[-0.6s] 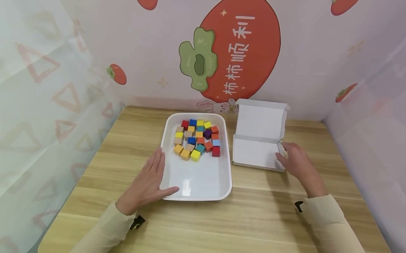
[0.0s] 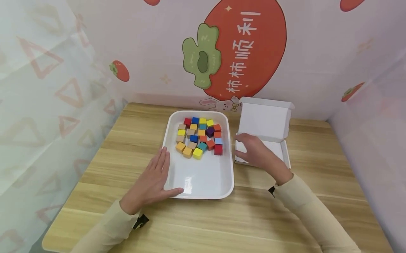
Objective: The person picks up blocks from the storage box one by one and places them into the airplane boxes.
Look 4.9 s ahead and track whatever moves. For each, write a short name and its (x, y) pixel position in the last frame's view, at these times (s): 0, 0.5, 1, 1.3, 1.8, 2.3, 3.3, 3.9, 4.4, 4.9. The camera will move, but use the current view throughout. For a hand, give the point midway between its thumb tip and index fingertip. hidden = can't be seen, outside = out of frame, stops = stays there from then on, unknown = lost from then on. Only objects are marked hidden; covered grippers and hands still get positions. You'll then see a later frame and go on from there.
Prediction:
orange-red wooden cube: (211, 144) (211, 144) (211, 145) (212, 145) (219, 138) (244, 135) stops
right hand: (233, 147) (210, 148) (209, 149) (210, 148) (219, 141) (244, 138) (242, 139) (239, 137) (228, 138) (219, 150)

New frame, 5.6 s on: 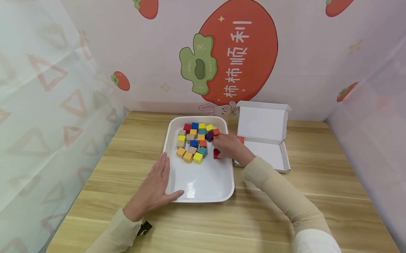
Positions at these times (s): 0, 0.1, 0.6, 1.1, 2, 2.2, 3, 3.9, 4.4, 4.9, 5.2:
red wooden cube: (216, 153) (216, 153) (215, 155) (231, 142) (241, 145) stops
right hand: (218, 154) (218, 155) (215, 157) (232, 145) (242, 147) (241, 147) (241, 147) (208, 152) (203, 155) (202, 155) (203, 152)

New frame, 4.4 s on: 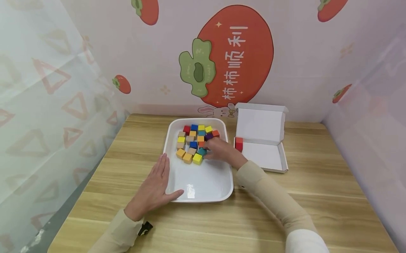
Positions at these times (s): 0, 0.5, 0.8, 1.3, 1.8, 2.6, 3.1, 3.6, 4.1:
teal wooden cube: (202, 152) (202, 151) (203, 150) (222, 145) (239, 147) (240, 153) stops
right hand: (202, 156) (201, 155) (202, 153) (222, 146) (240, 148) (241, 154) (240, 152) (222, 145) (213, 146)

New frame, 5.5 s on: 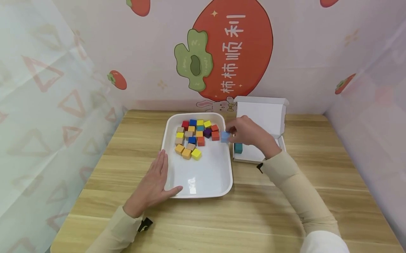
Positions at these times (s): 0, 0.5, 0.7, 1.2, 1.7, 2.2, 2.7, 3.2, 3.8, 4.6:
light blue wooden cube: (225, 137) (239, 143) (240, 148) (239, 152) stops
yellow wooden cube: (196, 154) (196, 154) (196, 154) (196, 154) (196, 154) (196, 154) (196, 154) (196, 154) (197, 153) (219, 138)
right hand: (226, 139) (241, 145) (242, 150) (241, 154) (242, 157) (237, 151) (211, 149) (198, 159) (198, 156) (220, 141)

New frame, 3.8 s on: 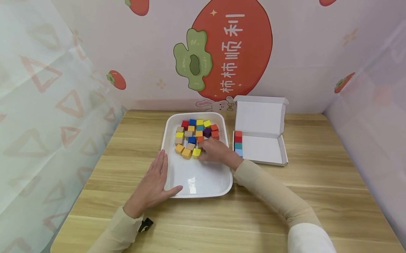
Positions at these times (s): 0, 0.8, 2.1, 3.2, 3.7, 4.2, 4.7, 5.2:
yellow wooden cube: (197, 153) (219, 138) (247, 137) stops
right hand: (197, 156) (220, 141) (250, 137) (245, 133) (228, 133) (214, 136) stops

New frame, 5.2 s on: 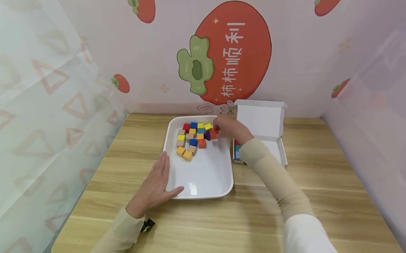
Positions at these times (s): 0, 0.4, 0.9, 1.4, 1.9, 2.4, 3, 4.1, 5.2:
orange-red wooden cube: (214, 134) (225, 132) (244, 134) (248, 141) (246, 144) stops
orange-red wooden cube: (215, 131) (215, 131) (215, 131) (215, 131) (215, 131) (215, 131) (215, 131) (213, 131) (243, 139)
right hand: (214, 136) (225, 134) (246, 136) (250, 143) (248, 146) (242, 140) (218, 130) (214, 132) (244, 143)

